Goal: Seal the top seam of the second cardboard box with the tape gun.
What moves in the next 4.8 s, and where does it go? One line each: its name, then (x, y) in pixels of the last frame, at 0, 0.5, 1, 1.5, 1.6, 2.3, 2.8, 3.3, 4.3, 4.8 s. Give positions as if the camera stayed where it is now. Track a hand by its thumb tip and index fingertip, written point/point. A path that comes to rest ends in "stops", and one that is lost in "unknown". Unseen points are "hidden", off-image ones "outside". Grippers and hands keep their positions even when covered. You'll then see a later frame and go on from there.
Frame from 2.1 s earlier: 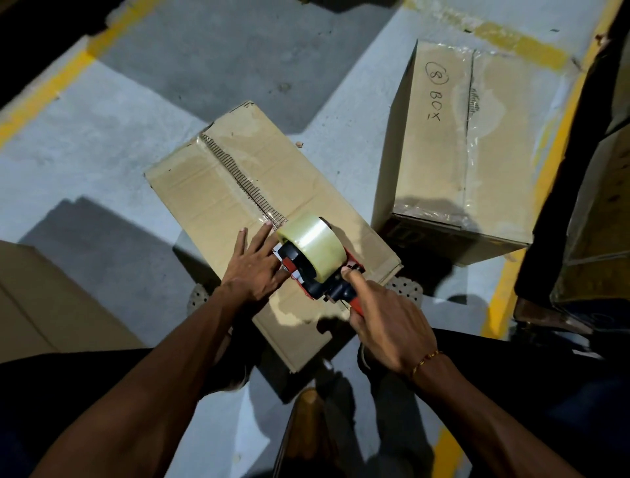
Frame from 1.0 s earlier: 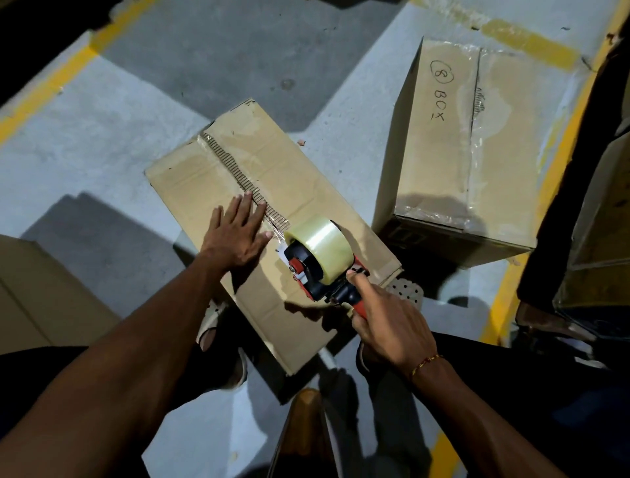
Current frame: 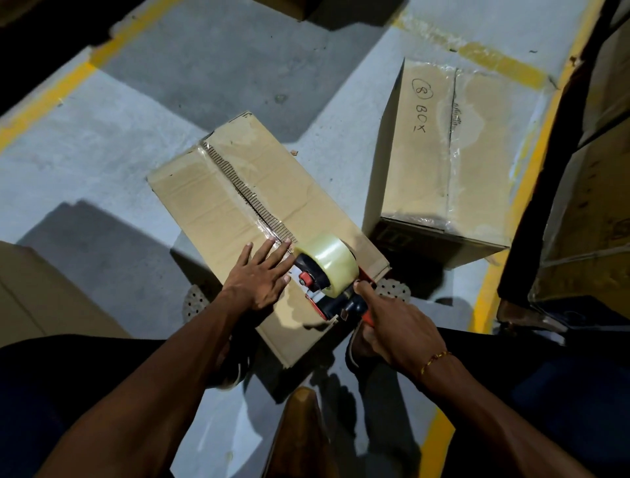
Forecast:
red and black tape gun with clear tape roll: (330, 280) (332, 282) (328, 273) (309, 225) (307, 226) (328, 252) (332, 261) (335, 265) (348, 259) (386, 184)
plain cardboard box with torn seam: (269, 232) (270, 230) (268, 225) (257, 190) stops
left hand: (288, 274)/(292, 250) (327, 332)/(316, 275) (324, 330)/(314, 277) (304, 287)/(295, 235) (303, 285)/(294, 239) (311, 286)/(312, 258) (302, 289)/(309, 273) (278, 226)/(278, 229) (314, 215)/(313, 234) (335, 259)/(317, 264)
right hand: (364, 319)/(354, 281) (365, 321)/(356, 281) (365, 305)/(356, 272) (341, 259)/(332, 226) (338, 261)/(329, 229) (366, 288)/(353, 256) (368, 302)/(358, 269) (364, 300)/(359, 265) (375, 298)/(369, 255) (402, 228)/(405, 195)

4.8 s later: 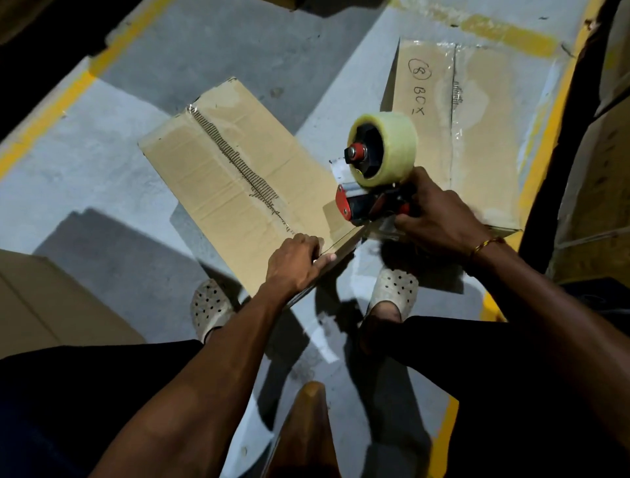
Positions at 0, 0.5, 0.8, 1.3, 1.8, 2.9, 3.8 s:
red and black tape gun with clear tape roll: (378, 172) (360, 164) (357, 162) (349, 154) (341, 153) (383, 163) (319, 139)
plain cardboard box with torn seam: (255, 187) (255, 187) (255, 187) (255, 187) (256, 184) (275, 167) (281, 161)
left hand: (333, 253)/(315, 259) (330, 269)/(319, 250) (328, 257)/(310, 252) (307, 264)/(290, 232) (292, 254)/(274, 233) (253, 211)/(227, 215) (232, 156)/(258, 172)
right hand: (396, 217)/(398, 183) (372, 205)/(379, 178) (370, 204)/(375, 177) (357, 195)/(362, 168) (345, 198)/(353, 174) (359, 188)/(375, 179) (330, 192)/(337, 164)

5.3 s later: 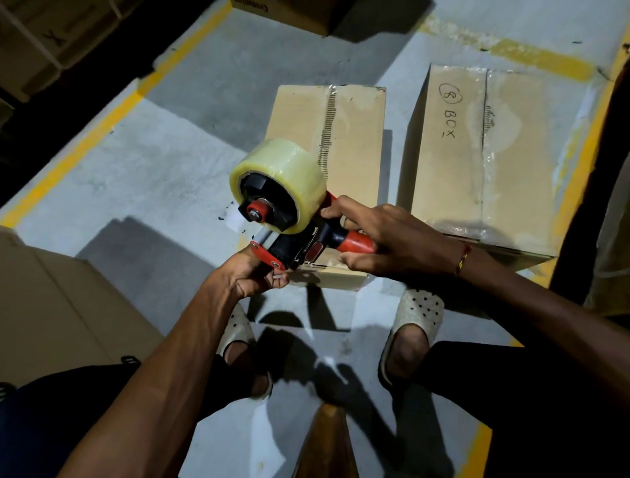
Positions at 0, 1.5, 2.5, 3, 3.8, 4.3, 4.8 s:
red and black tape gun with clear tape roll: (287, 210) (311, 188) (306, 204) (297, 243) (293, 251) stops
left hand: (278, 256)/(287, 255) (286, 255)/(286, 250) (243, 244)/(240, 247) (228, 254)/(230, 259) (233, 255)/(236, 260) (232, 250)/(234, 261) (237, 251)/(241, 257)
right hand: (342, 254)/(325, 212) (350, 239)/(343, 202) (355, 244)/(344, 204) (343, 268)/(328, 231) (345, 265)/(317, 235) stops

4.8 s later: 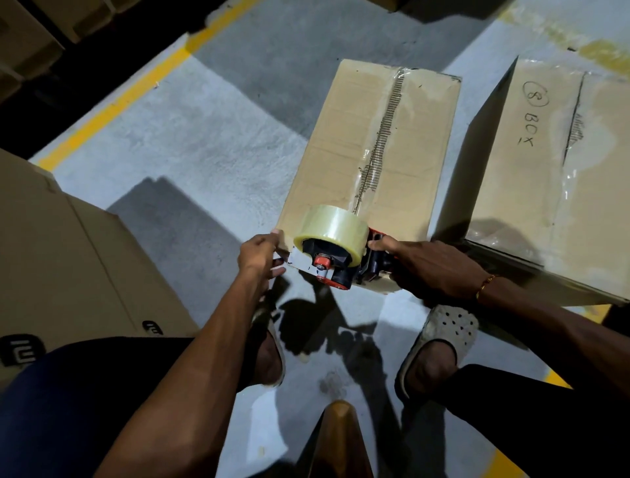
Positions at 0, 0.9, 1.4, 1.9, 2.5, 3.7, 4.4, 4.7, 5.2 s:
red and black tape gun with clear tape roll: (336, 249) (326, 225) (373, 240) (366, 235) (380, 224) (400, 233) (457, 192) (442, 187) (392, 194)
plain cardboard box with torn seam: (372, 169) (373, 155) (377, 155) (372, 153) (368, 146) (378, 145) (378, 145) (373, 144) (360, 166)
left hand: (273, 233)/(276, 240) (278, 223)/(273, 218) (309, 217)/(276, 196) (320, 232)/(288, 202) (325, 214)/(287, 186) (411, 196)/(390, 211) (371, 238)/(371, 249) (376, 244)/(373, 251) (307, 266)/(302, 275)
right hand: (392, 265)/(369, 237) (390, 243)/(359, 219) (434, 254)/(406, 224) (427, 251)/(400, 224) (443, 242)/(415, 212) (458, 258)/(427, 226) (481, 233)/(479, 202) (469, 230)/(467, 199) (420, 235)/(416, 208)

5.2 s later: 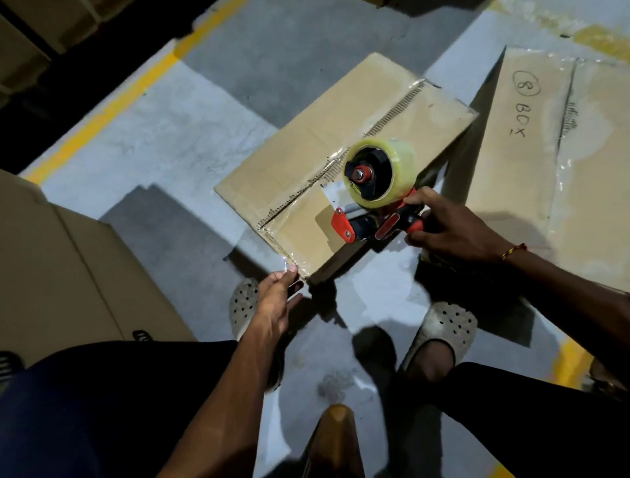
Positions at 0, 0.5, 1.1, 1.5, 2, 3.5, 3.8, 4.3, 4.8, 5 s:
red and black tape gun with clear tape roll: (377, 193) (353, 189) (323, 190) (312, 191) (318, 189) (341, 195) (348, 182) (408, 141) (550, 138) (548, 143)
plain cardboard box with torn seam: (345, 166) (343, 168) (338, 163) (336, 161) (341, 161) (345, 163) (333, 154) (327, 150) (321, 158) (321, 158)
left hand: (297, 269)/(292, 278) (286, 276)/(286, 281) (246, 237)/(244, 242) (282, 241)/(258, 230) (254, 220)/(233, 216) (316, 273)/(303, 256) (262, 254)/(259, 250) (336, 197)/(331, 190) (456, 132)/(414, 115) (456, 131)/(413, 107)
right hand: (407, 234)/(402, 206) (381, 229)/(377, 198) (348, 230)/(346, 199) (337, 230)/(334, 200) (343, 227)/(341, 197) (365, 238)/(364, 205) (365, 230)/(367, 197) (412, 193)/(422, 164) (523, 183)/(550, 160) (528, 192)/(548, 171)

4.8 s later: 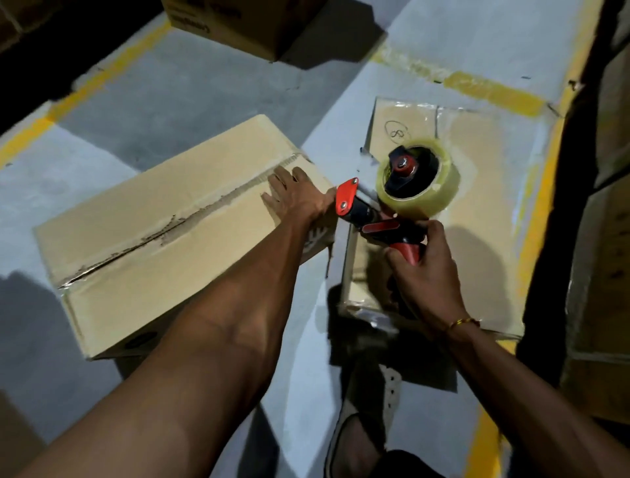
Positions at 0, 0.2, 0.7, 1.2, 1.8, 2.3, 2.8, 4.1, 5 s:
red and black tape gun with clear tape roll: (402, 200) (403, 203) (361, 207) (233, 275) (234, 259) (270, 311) (264, 329) (113, 354) (135, 415)
plain cardboard box with torn seam: (192, 232) (192, 231) (165, 253) (113, 324) (119, 325) (204, 271) (224, 273) (179, 324) (179, 324)
left hand: (335, 187)/(293, 172) (336, 185)/(291, 164) (322, 276)/(286, 226) (227, 465)/(229, 382) (156, 398)/(143, 408) (154, 309)/(146, 288) (146, 350)/(137, 338) (134, 389)/(155, 352) (95, 371)/(79, 388)
right hand: (388, 247)/(406, 223) (396, 255)/(409, 231) (358, 259)/(373, 236) (250, 333)/(263, 296) (242, 301)/(247, 279) (262, 369)/(280, 338) (257, 384)/(272, 354) (189, 440)/(164, 359) (231, 443)/(170, 406)

